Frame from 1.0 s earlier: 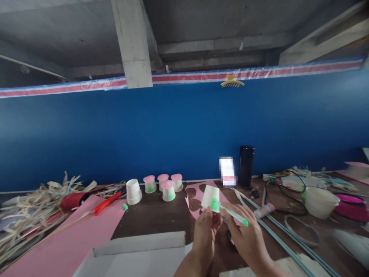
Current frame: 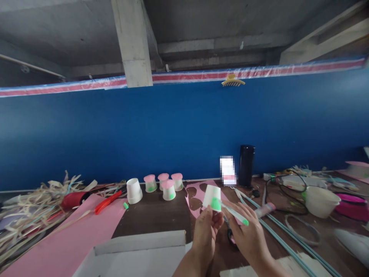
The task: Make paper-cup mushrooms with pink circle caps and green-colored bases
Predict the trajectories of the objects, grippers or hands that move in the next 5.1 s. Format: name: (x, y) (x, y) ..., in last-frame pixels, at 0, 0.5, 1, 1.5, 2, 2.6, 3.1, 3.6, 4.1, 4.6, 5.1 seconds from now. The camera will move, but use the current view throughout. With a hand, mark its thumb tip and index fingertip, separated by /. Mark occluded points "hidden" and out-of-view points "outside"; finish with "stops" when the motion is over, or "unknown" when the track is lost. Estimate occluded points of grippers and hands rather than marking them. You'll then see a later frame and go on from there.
white paper cup with green patch: (212, 198) (211, 197) (210, 196) (210, 197) (211, 197) (212, 198) (212, 199) (211, 198) (201, 194) (199, 194) (191, 189)
green and white marker: (236, 215) (233, 216) (235, 216) (238, 213) (234, 213) (236, 213) (235, 212) (236, 214) (246, 208) (248, 204) (244, 206)
left hand: (209, 206)/(214, 208) (208, 206)/(212, 206) (207, 205)/(210, 206) (204, 205)/(207, 206) (205, 205)/(207, 207) (204, 205)/(207, 206) (204, 205)/(207, 207) (204, 205)/(206, 207) (196, 203)/(196, 202) (194, 203)/(194, 204) (184, 196)/(186, 196)
right hand: (226, 213)/(222, 204) (223, 215)/(218, 207) (225, 215)/(220, 206) (226, 213)/(222, 205) (224, 215)/(221, 210) (225, 214)/(222, 207) (225, 214)/(222, 205) (225, 215)/(222, 209) (235, 208)/(232, 199) (238, 203)/(234, 198) (235, 204)/(231, 200)

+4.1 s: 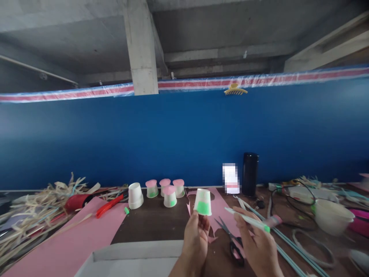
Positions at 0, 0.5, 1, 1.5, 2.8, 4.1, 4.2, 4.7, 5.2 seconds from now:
white paper cup with green patch: (203, 202) (201, 202) (194, 196) (174, 209) (172, 215) stops
green and white marker: (249, 219) (252, 215) (249, 217) (247, 218) (250, 215) (286, 231) (280, 235) stops
left hand: (197, 211)/(197, 210) (195, 211)/(195, 212) (185, 203)/(187, 204) (166, 214)/(167, 216) (164, 223)/(165, 207) (212, 234)/(220, 232) (212, 235)/(221, 233) (211, 233)/(219, 232) (214, 244)/(219, 238)
right hand: (238, 219)/(235, 209) (241, 213)/(237, 209) (238, 215)/(234, 210) (235, 215)/(232, 211) (239, 212)/(235, 210) (275, 221)/(286, 239) (273, 221)/(284, 239) (262, 214)/(264, 224) (241, 249)/(239, 239)

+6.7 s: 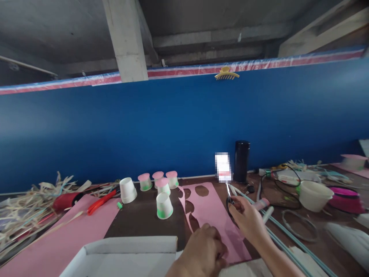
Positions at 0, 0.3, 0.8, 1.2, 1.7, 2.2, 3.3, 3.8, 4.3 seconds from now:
white paper cup with green patch: (164, 205) (164, 205) (164, 205) (164, 202) (162, 196) (204, 204) (194, 197) (195, 202) (187, 194)
black-handled scissors: (230, 200) (229, 200) (221, 207) (224, 203) (227, 200) (230, 199) (224, 208) (226, 212) (226, 212)
left hand: (232, 267)/(228, 258) (226, 267)/(222, 262) (204, 221)/(205, 220) (169, 197)/(155, 193) (169, 195)/(157, 191) (209, 205)/(200, 193) (196, 197)/(188, 189) (197, 201)/(191, 193) (190, 195)/(181, 187)
right hand: (231, 205)/(230, 199) (229, 204)/(230, 199) (222, 211)/(222, 210) (225, 207)/(225, 206) (228, 204)/(228, 200) (233, 202)/(231, 197) (229, 214)/(226, 214) (222, 230)/(215, 227) (217, 235)/(214, 232)

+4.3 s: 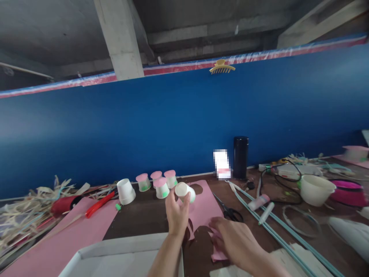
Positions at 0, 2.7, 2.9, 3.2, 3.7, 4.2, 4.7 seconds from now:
white paper cup with green patch: (185, 193) hidden hidden (188, 196) (187, 196) (191, 198) (195, 202)

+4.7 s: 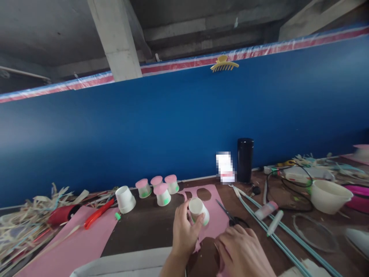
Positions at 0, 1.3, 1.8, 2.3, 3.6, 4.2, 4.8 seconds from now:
white paper cup with green patch: (198, 211) (203, 215) stops
pink sheet with circular cutouts: (214, 219) (220, 230) stops
left hand: (200, 214)/(192, 200) (205, 219)/(198, 204) (206, 219)/(199, 204) (201, 212)/(194, 200) (206, 217)/(199, 202) stops
right hand: (221, 238)/(224, 250) (240, 215)/(235, 217) (239, 217)/(234, 218) (239, 217)/(234, 220) (241, 215)/(237, 217) (275, 205)/(278, 205) (272, 215)/(285, 206)

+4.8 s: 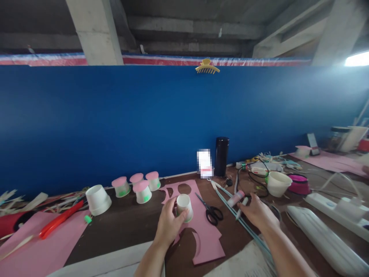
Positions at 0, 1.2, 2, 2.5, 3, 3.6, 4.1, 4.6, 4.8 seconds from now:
green and white marker: (242, 207) (200, 183) (207, 188) (206, 189) (205, 190) (204, 191) (199, 199) (190, 205) (188, 207)
right hand: (240, 202)/(249, 194) (199, 183)/(199, 186) (200, 195)/(200, 200) (199, 196)/(199, 200) (199, 198)/(199, 202) (199, 199)/(199, 202) (198, 205)/(198, 207) (197, 208)/(197, 211) (196, 210)/(196, 214)

